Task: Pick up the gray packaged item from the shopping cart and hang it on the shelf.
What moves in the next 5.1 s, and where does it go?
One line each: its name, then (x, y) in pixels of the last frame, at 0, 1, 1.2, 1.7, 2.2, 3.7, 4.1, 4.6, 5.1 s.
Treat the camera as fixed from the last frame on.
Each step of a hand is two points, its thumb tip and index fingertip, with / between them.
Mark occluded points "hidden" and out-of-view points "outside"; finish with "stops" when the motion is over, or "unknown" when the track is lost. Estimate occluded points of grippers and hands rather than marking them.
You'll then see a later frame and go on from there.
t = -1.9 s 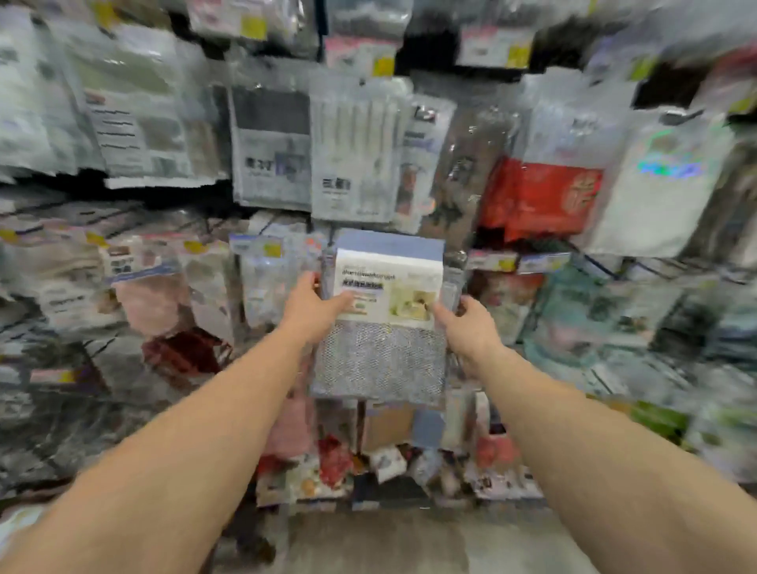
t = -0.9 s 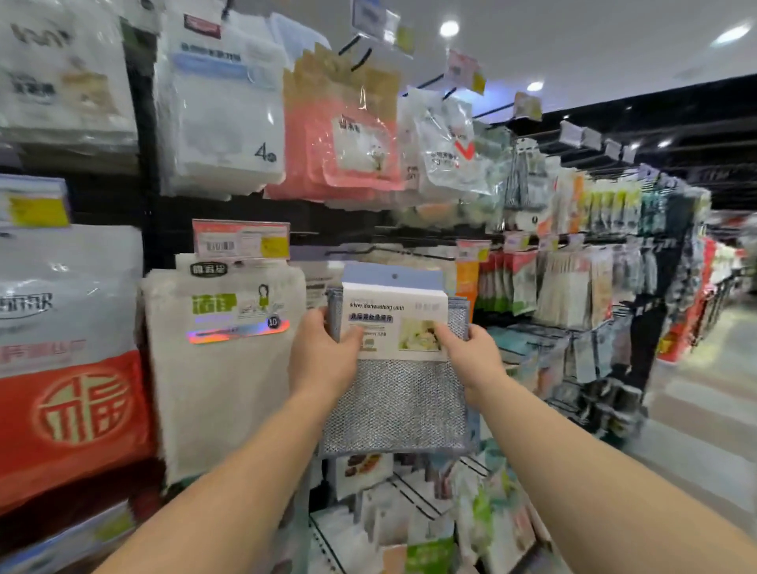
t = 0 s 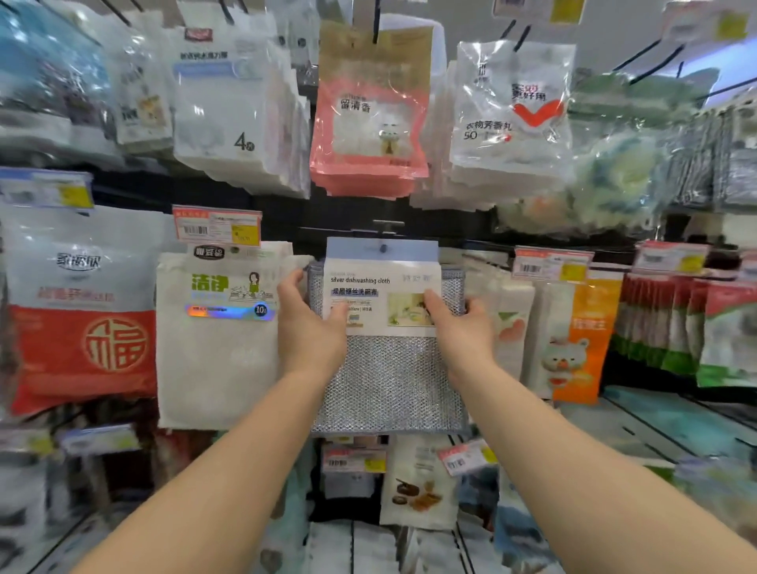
left hand: (344, 300)/(302, 269) (95, 444)/(74, 403) outside unknown
right hand: (427, 289)/(452, 294) (122, 420)/(140, 383) outside unknown

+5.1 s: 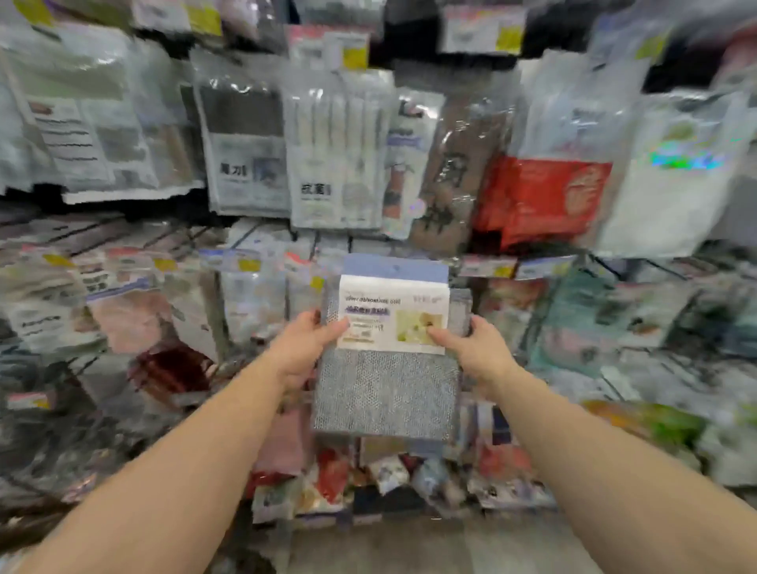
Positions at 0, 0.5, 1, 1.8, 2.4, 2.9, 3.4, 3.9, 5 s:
gray dishcloth pack with blue header: (390, 349) (733, 305) outside outside outside stops
left hand: (346, 329)/(345, 324) (705, 256)/(684, 248) outside outside/(742, 133) (600, 237)/(566, 216) (186, 437)/(90, 444) outside outside outside
right hand: (425, 333)/(440, 328) outside outside outside (622, 233)/(605, 204) (221, 419)/(201, 370) outside outside (30, 573)/(43, 550)

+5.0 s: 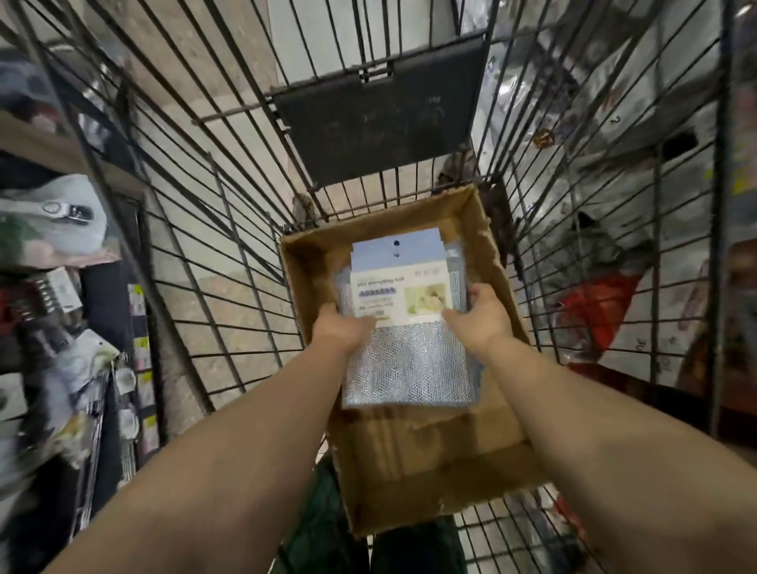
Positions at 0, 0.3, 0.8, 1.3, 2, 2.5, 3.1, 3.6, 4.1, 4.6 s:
gray dishcloth pack with blue header: (406, 322) (407, 309) (513, 323) outside hidden hidden hidden hidden hidden hidden
left hand: (375, 318)/(345, 313) (375, 313)/(334, 300) (450, 365)/(404, 294) unknown
right hand: (443, 310)/(464, 289) (473, 314)/(494, 309) (682, 455)/(688, 473) unknown

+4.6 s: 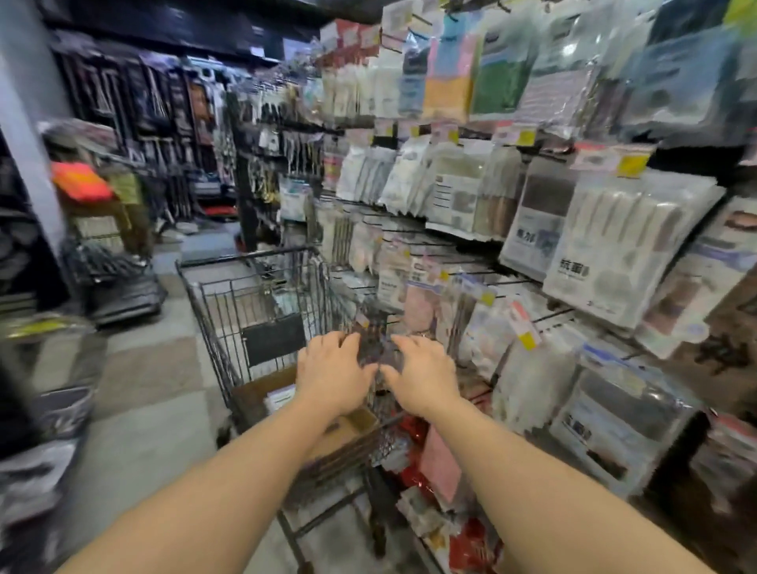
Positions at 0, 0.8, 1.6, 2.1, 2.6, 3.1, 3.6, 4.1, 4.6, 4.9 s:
gray dishcloth pack with blue header: (290, 400) (290, 400) (290, 400) (298, 408) (295, 370) (327, 318) (463, 367) hidden hidden hidden
left hand: (378, 357)/(354, 327) (293, 339)/(276, 333) (287, 382)/(274, 384) (283, 407)/(264, 415) (285, 365)/(267, 370) (319, 314)/(306, 309) (465, 347)/(448, 327) outside unknown
right hand: (380, 362)/(394, 333) (312, 332)/(317, 321) (304, 375)/(313, 373) (310, 395)/(321, 394) (316, 362)/(324, 362) (350, 317)/(359, 319) (502, 379)/(534, 380) unknown

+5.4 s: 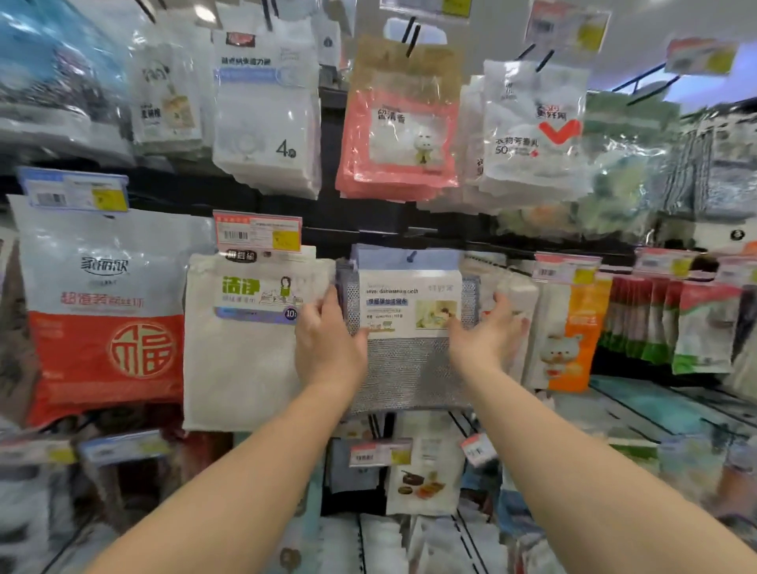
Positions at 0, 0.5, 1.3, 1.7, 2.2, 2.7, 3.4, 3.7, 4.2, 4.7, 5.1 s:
left hand: (366, 324)/(331, 286) (242, 388)/(213, 349) unknown
right hand: (453, 316)/(497, 294) (281, 384)/(297, 343) unknown

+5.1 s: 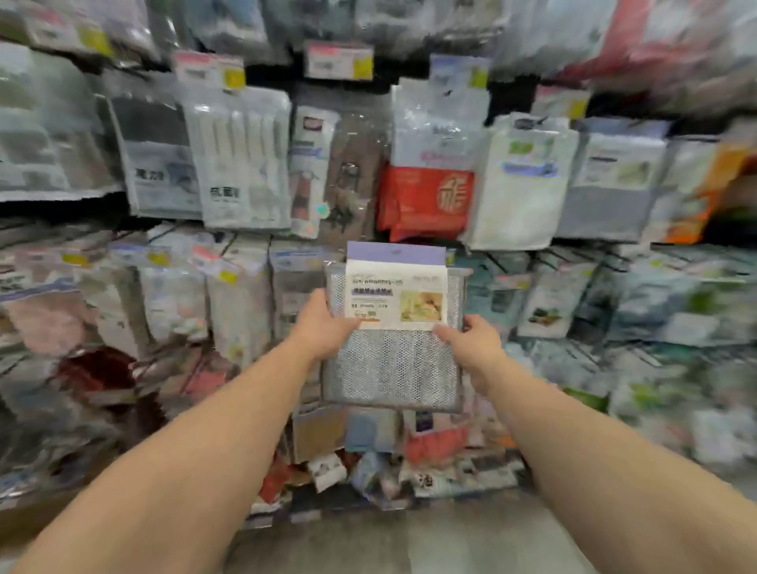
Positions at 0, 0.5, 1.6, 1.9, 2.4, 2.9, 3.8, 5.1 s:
gray dishcloth pack with purple header: (394, 328) (572, 271) (546, 201) (538, 193) (538, 193) hidden hidden hidden
left hand: (358, 321)/(338, 302) (577, 247)/(561, 227) (602, 169)/(582, 143) (583, 196)/(569, 169) (390, 271)/(353, 242) outside outside outside
right hand: (434, 325)/(446, 321) (657, 258)/(662, 258) (654, 173)/(655, 180) (635, 191)/(650, 173) (410, 260)/(400, 238) outside outside outside

